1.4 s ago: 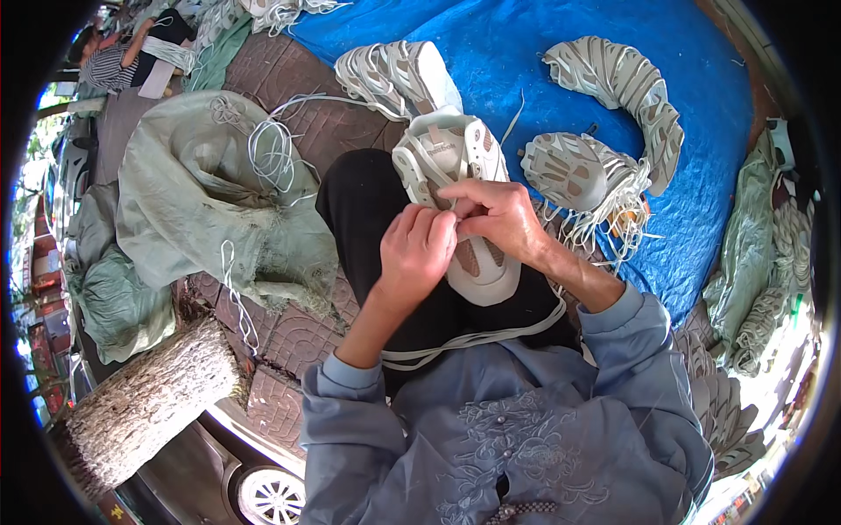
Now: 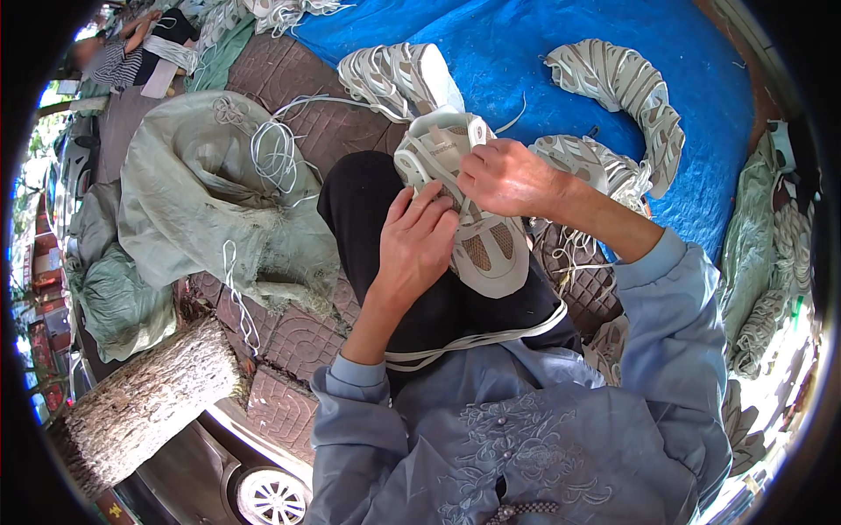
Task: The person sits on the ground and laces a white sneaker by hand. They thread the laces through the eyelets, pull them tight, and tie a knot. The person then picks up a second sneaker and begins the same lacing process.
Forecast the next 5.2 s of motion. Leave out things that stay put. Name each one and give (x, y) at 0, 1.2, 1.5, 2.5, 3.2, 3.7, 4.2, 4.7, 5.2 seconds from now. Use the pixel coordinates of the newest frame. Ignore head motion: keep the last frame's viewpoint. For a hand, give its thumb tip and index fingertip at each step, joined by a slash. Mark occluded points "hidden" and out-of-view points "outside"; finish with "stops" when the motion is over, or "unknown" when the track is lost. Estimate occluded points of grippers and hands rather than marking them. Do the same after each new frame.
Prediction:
flat white shoelace: (457, 199) (473, 218) (462, 223) (455, 235) (490, 230) (512, 250) (426, 213) (441, 238) (449, 240)
left hand: (447, 223)/(451, 216) (446, 214)/(447, 205) (384, 230)/(373, 223) (176, 225)/(172, 218) (163, 222)/(168, 212) (84, 390)/(83, 385) (146, 284)/(148, 270) (423, 224)/(421, 225) (437, 239)/(433, 240)
right hand: (483, 188)/(479, 179) (569, 145)/(572, 146) (589, 134)/(594, 136) (704, 75)/(693, 59) unknown

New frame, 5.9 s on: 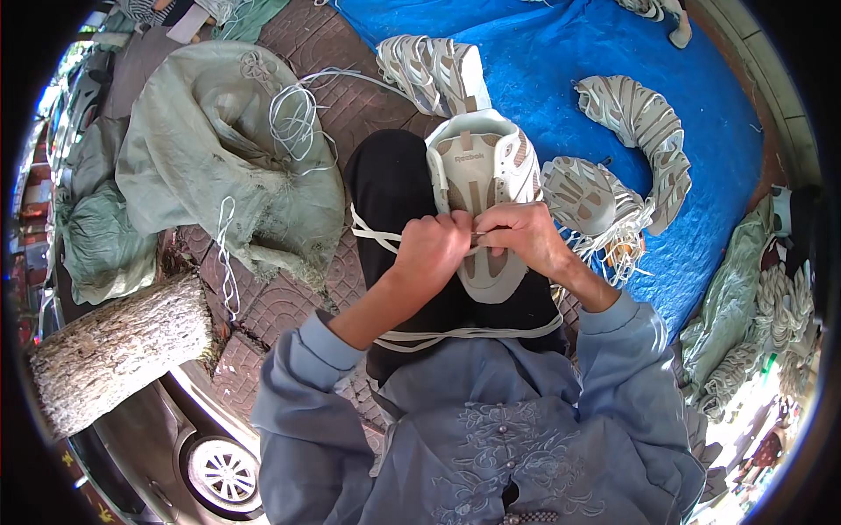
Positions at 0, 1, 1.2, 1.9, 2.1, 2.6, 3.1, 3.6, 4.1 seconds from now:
flat white shoelace: (474, 240) (492, 235) (488, 232) (501, 228) (498, 229) (478, 220) (498, 203) (483, 209) (483, 221)
left hand: (451, 237)/(451, 228) (479, 205)/(477, 202) (480, 205)/(479, 200) (495, 213)/(490, 215) (495, 214)/(488, 214) (396, 130)/(394, 128) (254, 109)/(263, 87) (421, 203)/(426, 184) (460, 217)/(461, 221)
right hand: (485, 240)/(481, 235) (512, 232)/(512, 224) (507, 226)/(510, 223) (509, 226)/(512, 206) (509, 229)/(509, 187) (500, 228)/(500, 196) (644, 86)/(633, 78) (555, 160)/(551, 142) (500, 204)/(489, 194)

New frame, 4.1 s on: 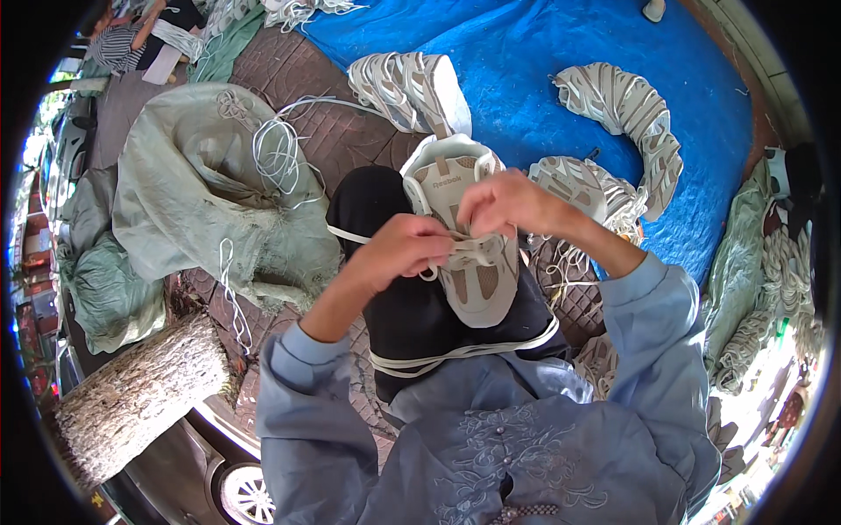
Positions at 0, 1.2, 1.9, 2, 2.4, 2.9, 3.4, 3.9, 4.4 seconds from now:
left hand: (445, 246)/(448, 248) (453, 258)/(456, 244) (449, 259)/(454, 246) (449, 258)/(452, 245) (461, 258)/(457, 260) (451, 241)/(448, 237) (436, 245)/(441, 232) (439, 231)/(437, 229) (361, 223)/(366, 222)
right hand: (484, 228)/(472, 218) (521, 161)/(511, 155) (484, 214)/(470, 211) (479, 202)/(464, 201) (494, 232)/(477, 215) (505, 206)/(495, 197) (493, 263)/(485, 245) (507, 235)/(486, 219) (519, 255)/(522, 251)

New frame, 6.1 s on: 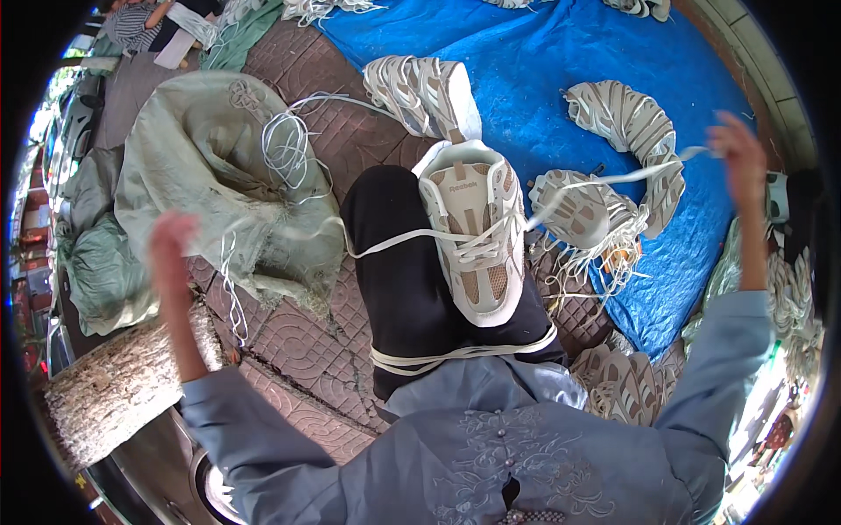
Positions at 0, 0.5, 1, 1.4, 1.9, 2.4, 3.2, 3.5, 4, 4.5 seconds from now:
flat white shoelace: (478, 244) (455, 252) (463, 258) (469, 259) (483, 249) (484, 246) (486, 249) (485, 253) (473, 251) (473, 241)
left hand: (181, 232)/(185, 220) (437, 249)/(437, 246) (449, 259)/(446, 246) (441, 250)/(435, 246) (470, 236)/(472, 236) (479, 224)/(479, 229) (481, 230)/(484, 229) (482, 231)/(483, 235) (430, 210)/(434, 200) (277, 206)/(269, 193)
right hand: (735, 132)/(716, 119) (474, 253)/(465, 248) (472, 259)/(465, 252) (491, 247)/(484, 232) (510, 235)/(511, 232) (504, 232)/(507, 231) (498, 233)/(508, 233) (496, 240)/(505, 239) (503, 241)/(508, 231) (528, 169)/(522, 175)

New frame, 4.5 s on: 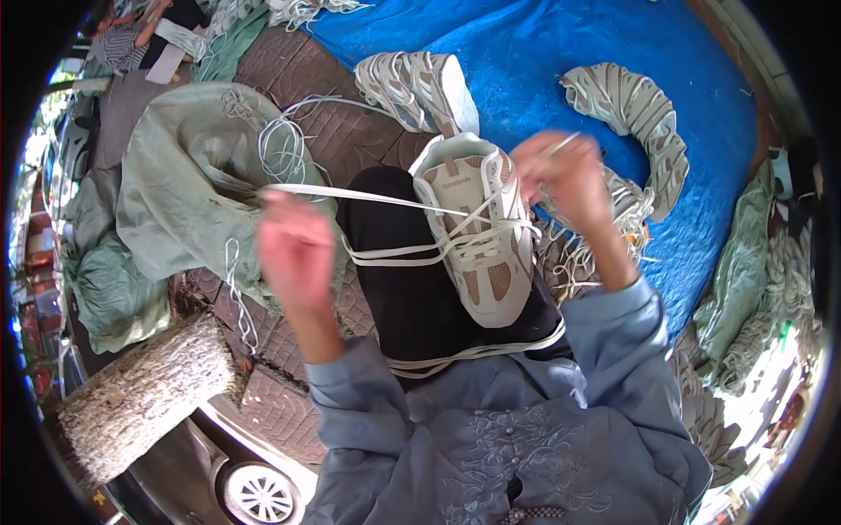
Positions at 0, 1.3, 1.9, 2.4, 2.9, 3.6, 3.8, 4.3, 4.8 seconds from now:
left hand: (275, 212)/(267, 200) (428, 229)/(428, 228) (439, 229)/(445, 209) (437, 224)/(436, 222) (304, 229)/(303, 223) (156, 224)/(154, 215) (86, 302)/(83, 292) (147, 301)/(147, 292) (163, 240)/(164, 239)
right hand: (526, 158)/(520, 165) (501, 216)/(496, 212) (567, 149)/(560, 137) (500, 234)/(491, 221) (533, 206)/(526, 187) (689, 133)/(679, 120) (721, 127)/(709, 108) (781, 141)/(771, 120) (755, 100)/(747, 82)

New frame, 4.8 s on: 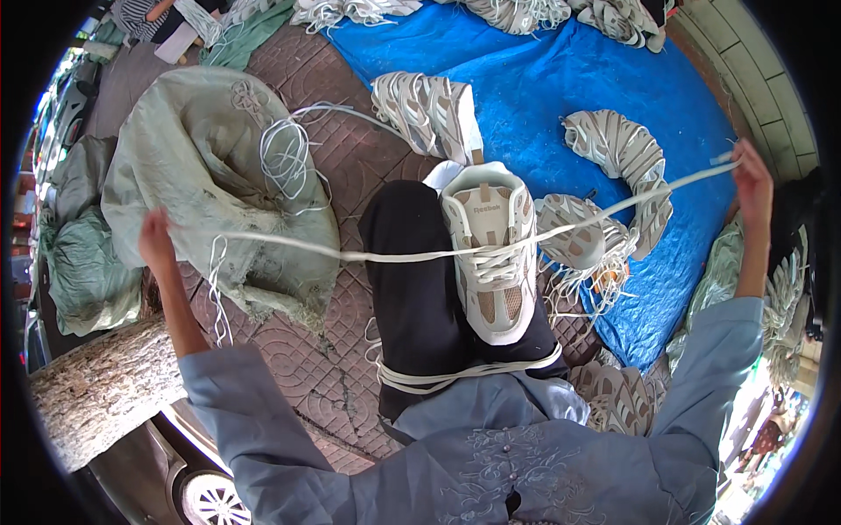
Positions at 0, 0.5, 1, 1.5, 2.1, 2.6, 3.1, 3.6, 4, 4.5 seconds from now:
flat white shoelace: (494, 260) (498, 255) (497, 256) (476, 261) (487, 263) (491, 259) (499, 259) (498, 261) stops
left hand: (159, 212)/(159, 212) (112, 258)/(114, 252) (436, 231)/(436, 227) (455, 255)/(458, 248) (455, 261)/(453, 253) (455, 257)/(458, 256) (490, 238)/(490, 234) (494, 239)/(493, 238) (501, 239)/(504, 238) (501, 242)/(502, 241)
right hand: (747, 158)/(742, 141) (781, 172)/(779, 163) (537, 244)/(528, 229) (487, 260)/(478, 252) (521, 244)/(513, 230) (520, 251)/(518, 243) stops

